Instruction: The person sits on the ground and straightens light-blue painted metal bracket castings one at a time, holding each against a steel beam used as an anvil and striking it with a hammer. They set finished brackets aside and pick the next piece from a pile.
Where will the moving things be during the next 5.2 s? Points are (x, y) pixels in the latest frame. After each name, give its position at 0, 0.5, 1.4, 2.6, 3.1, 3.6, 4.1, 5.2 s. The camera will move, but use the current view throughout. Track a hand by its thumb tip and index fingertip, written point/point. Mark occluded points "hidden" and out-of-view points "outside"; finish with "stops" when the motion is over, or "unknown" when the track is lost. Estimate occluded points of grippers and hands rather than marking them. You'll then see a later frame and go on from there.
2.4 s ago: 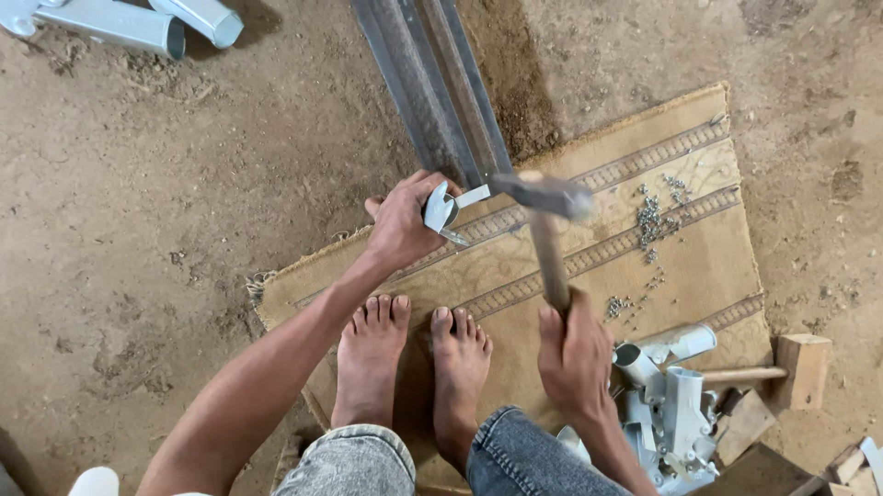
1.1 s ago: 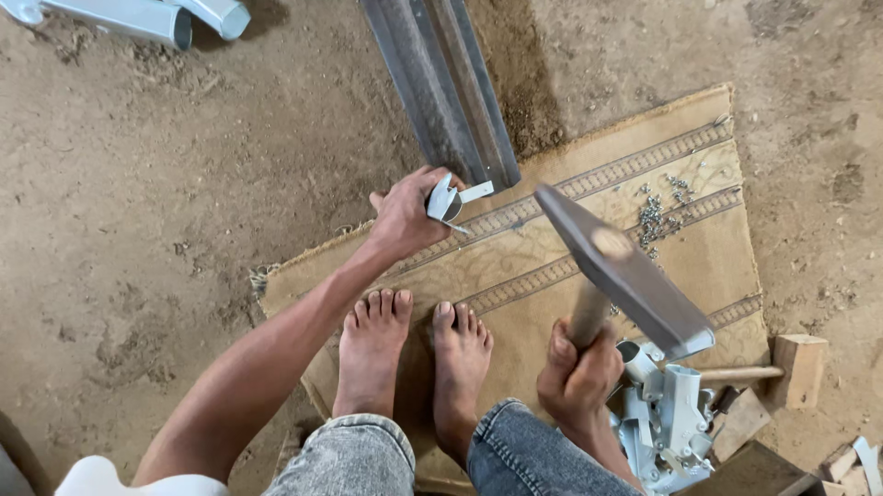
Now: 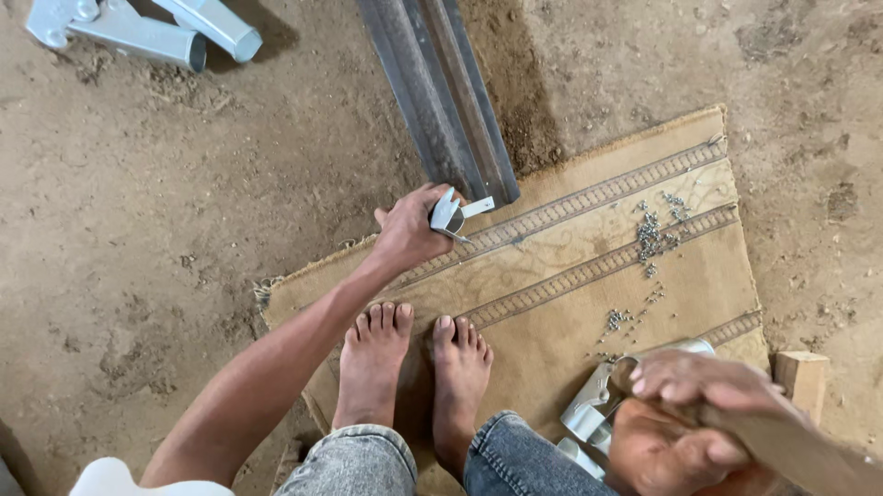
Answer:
hammer with wooden handle: (773, 441) (492, 287) (492, 287) (492, 287) (513, 285) (608, 333) (528, 250) (562, 275)
light-blue metal bracket: (451, 215) (625, 26) (525, 34) stops
light-blue metal bracket: hidden outside (401, 201) (460, 238) (477, 229) stops
left hand: (451, 240)/(461, 212) (581, 105)/outside (413, 209)/(395, 163) (468, 253)/(451, 207) (490, 240)/(465, 199) (489, 237)/(463, 194) (488, 238)/(462, 198) (492, 230)/(465, 187)
right hand: (720, 399)/(714, 375) (561, 302)/(564, 296) (639, 310)/(648, 311) (486, 200)/(488, 186) (529, 332)/(546, 326) (567, 367)/(566, 363) (562, 356)/(565, 354) (535, 333)/(548, 336)

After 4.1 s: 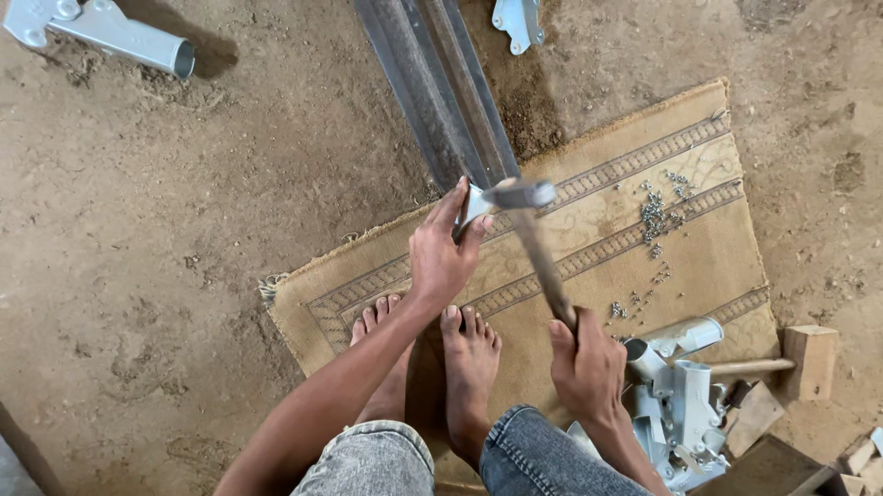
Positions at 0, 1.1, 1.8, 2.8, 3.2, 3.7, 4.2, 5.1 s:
hammer with wooden handle: (530, 231) (566, 255) (554, 261) (542, 280) (576, 285) (576, 285) (576, 285) (552, 273)
light-blue metal bracket: (473, 208) (472, 210) (470, 206) (473, 262) (488, 284) (457, 349) (467, 358) (442, 215)
left hand: (489, 223)/(460, 183) (492, 214)/(463, 171) (490, 215)/(467, 175) (494, 280)/(477, 216) (514, 306)/(481, 239) (462, 281)/(441, 250) (452, 369)/(475, 327) (449, 236)/(450, 190)
right hand: (568, 338)/(571, 336) (540, 316)/(553, 319) (535, 315)/(542, 312) (529, 331)/(543, 311) (493, 300)/(500, 280) (466, 332)/(474, 334) (484, 355)/(480, 352) (534, 255)/(528, 246)

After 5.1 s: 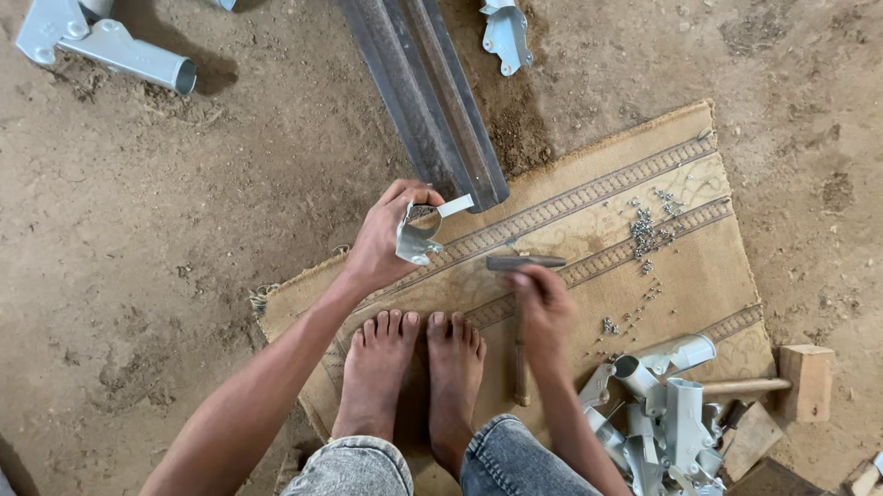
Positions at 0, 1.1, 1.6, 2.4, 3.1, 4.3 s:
hammer with wooden handle: (523, 287) (610, 301) (583, 288) (774, 297) (547, 266) (503, 274)
light-blue metal bracket: (421, 230) (422, 226) (416, 226) (418, 222) (450, 199) outside
light-blue metal bracket: (135, 56) (135, 56) (135, 56) (135, 56) (135, 56) (112, 23)
left hand: (434, 251)/(434, 206) (438, 242)/(446, 203) (439, 243)/(446, 203) (441, 241)/(444, 204) (444, 219)/(452, 180) outside
right hand: (518, 270)/(512, 262) (574, 377)/(564, 361) (538, 354)/(541, 353) (631, 370)/(643, 360) (541, 345)/(545, 347) (432, 318)/(440, 296)

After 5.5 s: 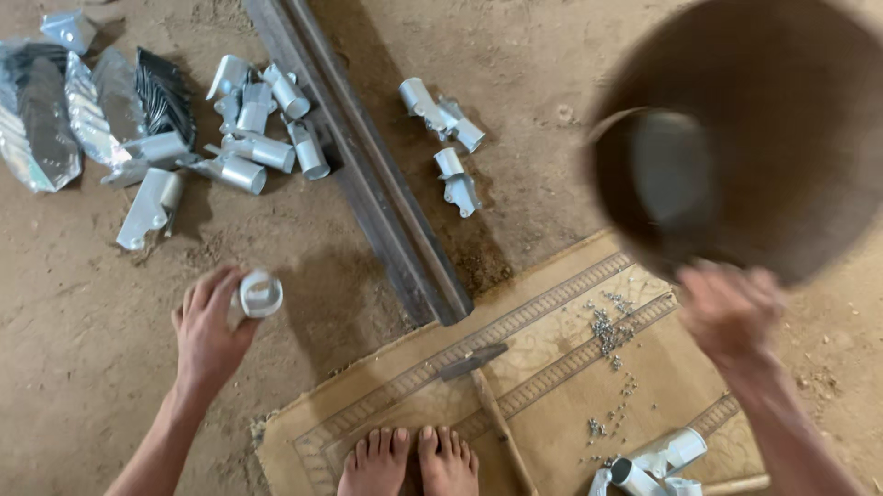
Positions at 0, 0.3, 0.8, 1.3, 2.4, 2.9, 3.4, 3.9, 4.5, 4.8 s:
light-blue metal bracket: (457, 183) (457, 183) (457, 183) (425, 142) (601, 143) hidden hidden hidden hidden hidden
light-blue metal bracket: (257, 295) (233, 341) (244, 351) (201, 392) (281, 357) (238, 371) (336, 375) (396, 375) (408, 372) (415, 368)
light-blue metal bracket: (462, 127) (462, 127) (462, 127) (445, 116) (634, 158) hidden hidden hidden hidden hidden
large rusty metal bucket: (738, 141) (624, 127) (623, 123) (623, 123) (623, 123) (529, 63) (478, 197) stops
left hand: (258, 316)/(241, 274) (240, 356)/(224, 312) (263, 362)/(234, 327) (215, 401)/(189, 359) (292, 369)/(274, 331) (263, 390)/(248, 351) (329, 402)/(368, 378) (391, 349)/(397, 321) (419, 371)/(406, 329) (423, 373)/(412, 334)
right hand: (595, 314)/(584, 302) (605, 231)/(603, 228) (474, 200)/(485, 174) (442, 140)/(444, 106) (561, 193)/(595, 150) (547, 147)/(546, 158) (599, 293)/(629, 270) (651, 347)/(650, 351) (463, 352)/(461, 343) (446, 319)/(445, 308)

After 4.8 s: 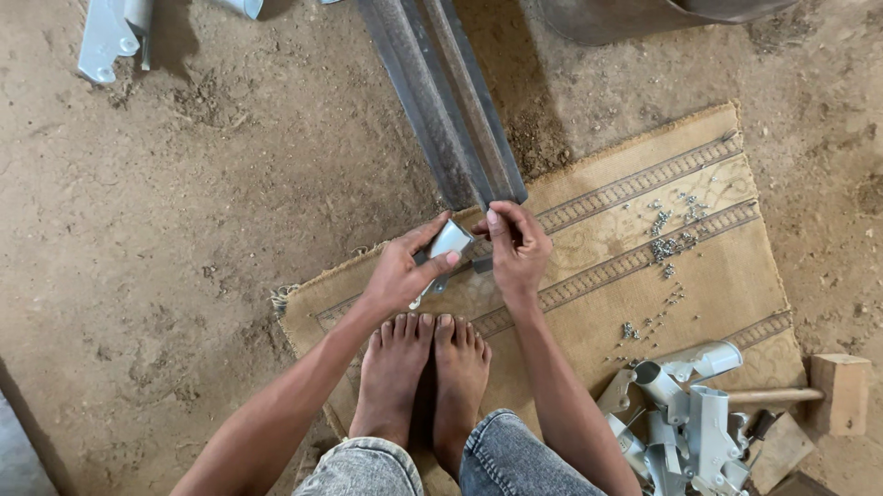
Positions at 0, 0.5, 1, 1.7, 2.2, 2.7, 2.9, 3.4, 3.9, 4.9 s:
hammer with wooden handle: (484, 263) (484, 263) (557, 290) (604, 328) (552, 258) (571, 288) (556, 261) stops
light-blue metal bracket: (444, 252) (460, 244) (476, 232) (482, 228) (482, 225) (481, 226) (483, 226) (485, 225) (481, 254) (471, 353)
left hand: (454, 259)/(443, 214) (471, 246)/(459, 204) (486, 236)/(468, 196) (493, 231)/(475, 190) (497, 229)/(477, 188) (497, 226)/(480, 183) (498, 224)/(479, 180) (502, 225)/(483, 181) (504, 260)/(481, 207) (460, 377)/(484, 323)
right hand: (489, 202)/(489, 189) (509, 234)/(516, 220) (566, 366)/(559, 365) (580, 375)/(589, 357) (568, 355)/(578, 349) (570, 352)/(580, 350) (577, 339)/(599, 332) (602, 362)/(607, 351) (547, 328)/(567, 316) (510, 354)/(506, 358)

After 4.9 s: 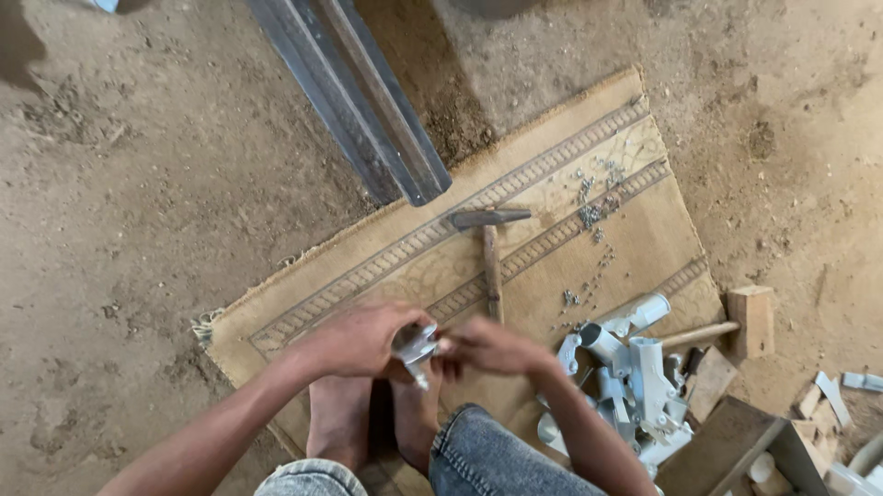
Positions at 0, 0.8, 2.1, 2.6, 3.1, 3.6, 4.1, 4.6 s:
hammer with wooden handle: (491, 248) (491, 248) (548, 260) (502, 243) (473, 217) (489, 239) (502, 218) (520, 185)
light-blue metal bracket: (415, 347) (367, 218) (383, 216) (382, 214) (379, 209) (380, 208) (380, 212) (418, 146)
left hand: (407, 373)/(425, 314) (391, 240)/(389, 194) (389, 235)/(394, 194) (388, 238)/(394, 196) (391, 229)/(392, 193) (386, 231)/(391, 195) (389, 226)/(395, 191) (413, 182)/(410, 116)
right hand: (456, 340)/(452, 345) (542, 154)/(556, 156) (525, 340)/(518, 336) (515, 326)/(516, 322) (505, 325)/(513, 321) (531, 323)/(544, 319) (506, 300)/(510, 302) (516, 276)/(524, 280)

